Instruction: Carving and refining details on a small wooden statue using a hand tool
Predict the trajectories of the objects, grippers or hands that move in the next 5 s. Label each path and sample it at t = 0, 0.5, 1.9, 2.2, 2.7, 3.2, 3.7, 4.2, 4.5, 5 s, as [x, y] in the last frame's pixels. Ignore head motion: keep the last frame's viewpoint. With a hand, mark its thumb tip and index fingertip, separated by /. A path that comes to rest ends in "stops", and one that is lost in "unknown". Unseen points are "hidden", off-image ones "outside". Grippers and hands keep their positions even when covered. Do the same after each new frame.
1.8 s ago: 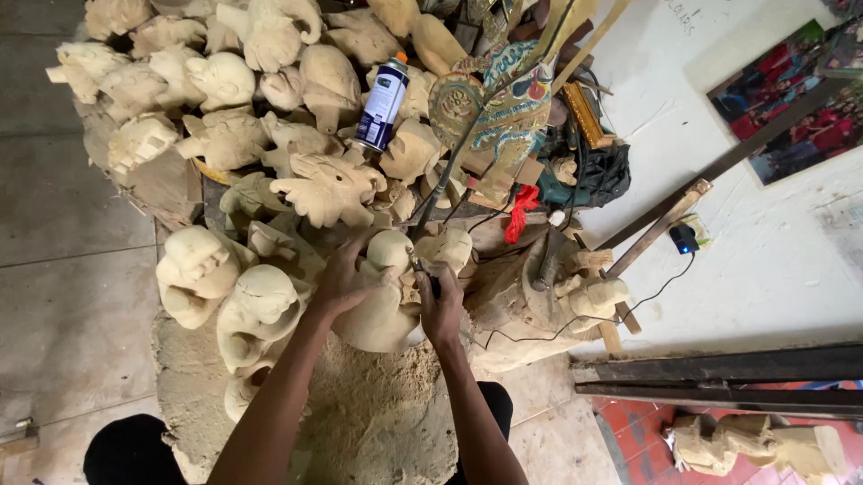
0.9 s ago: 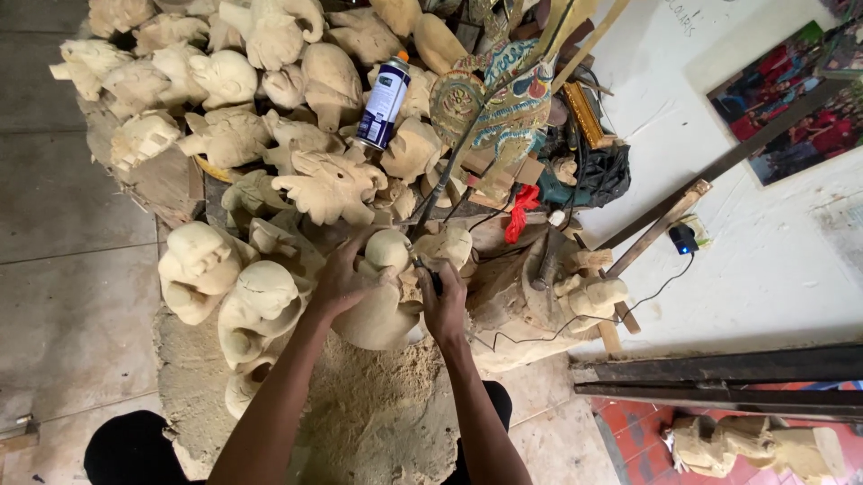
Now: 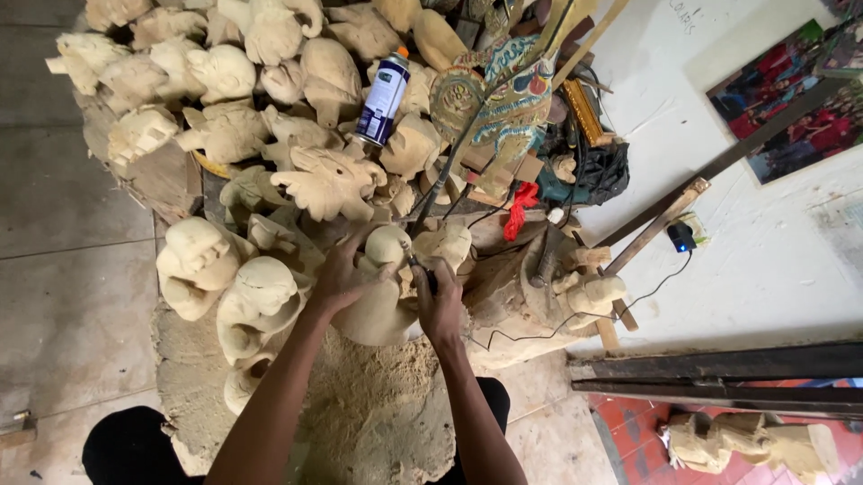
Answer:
black corded rotary carving tool: [429, 276] [426, 290] [431, 277] [429, 282] [434, 288] [441, 290] [432, 293] [438, 290] [436, 286] [433, 283]
left hand: [399, 269]/[385, 221] [395, 267]/[388, 222] [401, 270]/[387, 222] [402, 271]/[388, 225] [399, 275]/[387, 234] [406, 282]/[366, 236] [408, 304]/[384, 254] [409, 277]/[377, 229] [410, 272]/[379, 224] [410, 272]/[381, 218]
right hand: [413, 267]/[416, 272] [409, 277]/[411, 269] [415, 266]/[418, 271] [411, 271]/[419, 276] [418, 276]/[421, 275] [423, 279]/[426, 282] [415, 287]/[419, 284] [423, 282]/[426, 275] [422, 278]/[425, 280] [418, 274]/[421, 276]

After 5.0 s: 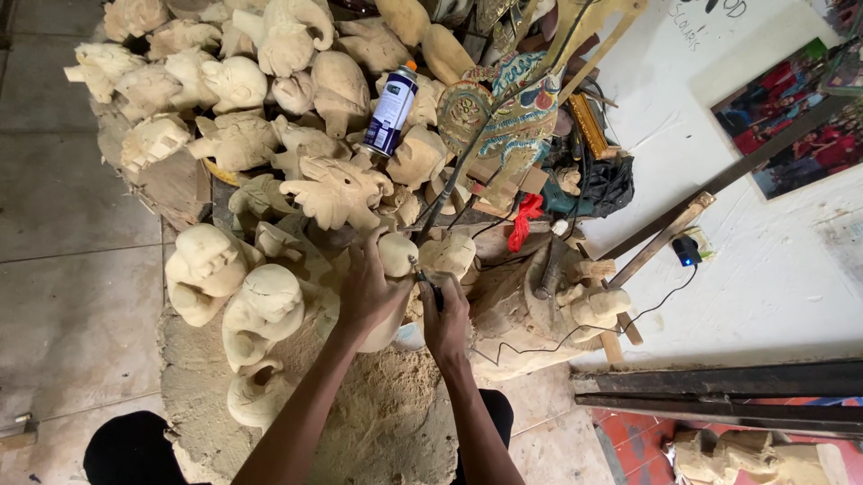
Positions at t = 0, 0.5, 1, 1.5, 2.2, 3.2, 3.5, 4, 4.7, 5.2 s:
black corded rotary carving tool: [434, 291] [434, 287] [432, 287] [432, 283] [435, 280] [440, 267] [440, 268] [435, 275] [429, 269] [429, 268]
left hand: [411, 279]/[384, 226] [410, 288]/[391, 218] [407, 275]/[381, 225] [417, 290]/[388, 223] [421, 292]/[389, 225] stops
right hand: [419, 282]/[423, 284] [420, 274]/[420, 275] [418, 277]/[421, 279] [414, 269]/[422, 278] [419, 270]/[424, 276] [420, 263]/[427, 259] [418, 261]/[420, 256] [411, 269]/[413, 266] [403, 263]/[409, 257] [409, 263]/[410, 259]

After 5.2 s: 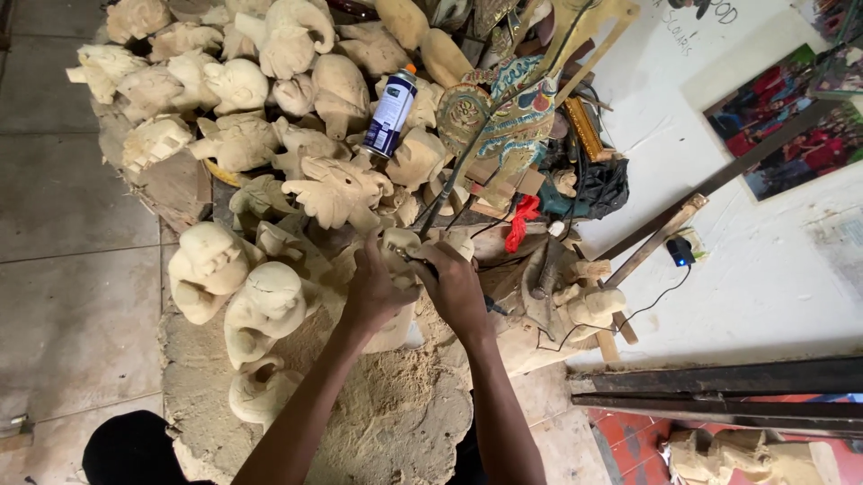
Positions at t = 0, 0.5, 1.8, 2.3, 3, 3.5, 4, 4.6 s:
left hand: [422, 294]/[380, 227] [422, 287]/[374, 225] [404, 289]/[360, 227] [412, 286]/[367, 226] [418, 285]/[371, 227] stops

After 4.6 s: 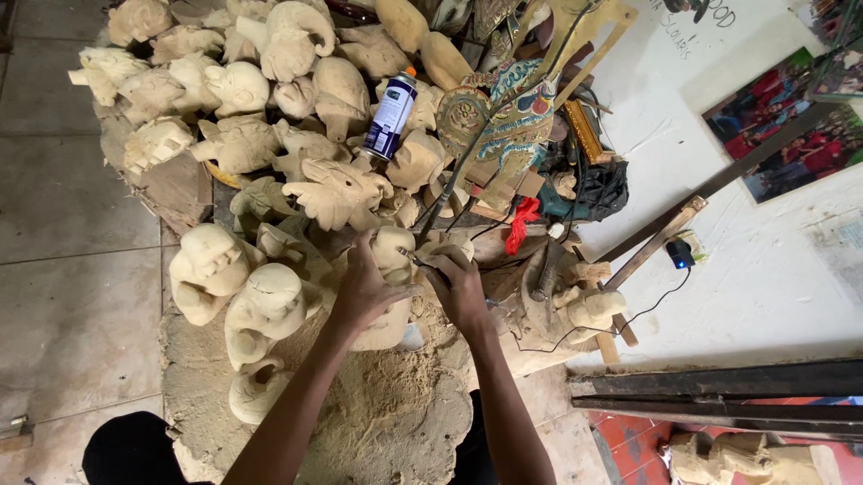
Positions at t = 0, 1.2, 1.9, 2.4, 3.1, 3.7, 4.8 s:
black corded rotary carving tool: [434, 272] [431, 276] [428, 282] [428, 281] [427, 278] [433, 279] [448, 307]
left hand: [422, 288]/[374, 227] [420, 290]/[374, 228] [420, 288]/[370, 225] [413, 285]/[367, 229] [424, 287]/[374, 225] [432, 302]/[388, 231] [410, 311]/[372, 258]
right hand: [420, 269]/[422, 264] [417, 267]/[419, 269] [418, 272]/[419, 269] [415, 275]/[415, 271] [415, 278]/[416, 275] [421, 284]/[421, 281] [435, 310]/[436, 297]

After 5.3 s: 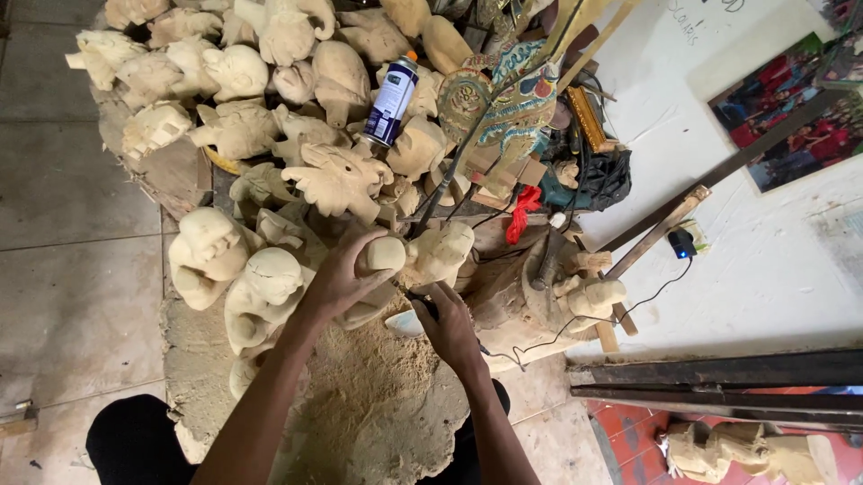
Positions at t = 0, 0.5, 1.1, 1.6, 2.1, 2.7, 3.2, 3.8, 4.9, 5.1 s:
black corded rotary carving tool: [426, 303] [430, 287] [426, 280] [425, 281] [425, 282] [418, 291] [417, 293] [415, 296] [412, 299] [410, 300]
left hand: [390, 277]/[385, 232] [395, 259]/[377, 217] [391, 249]/[387, 220] stops
right hand: [410, 303]/[412, 293] [415, 285]/[416, 278] [411, 274]/[417, 274] [411, 273]/[414, 277] [412, 275]/[416, 278] [403, 284]/[402, 281] [400, 285]/[399, 282] [403, 288]/[402, 280] [405, 291]/[401, 281] [401, 294]/[397, 285]

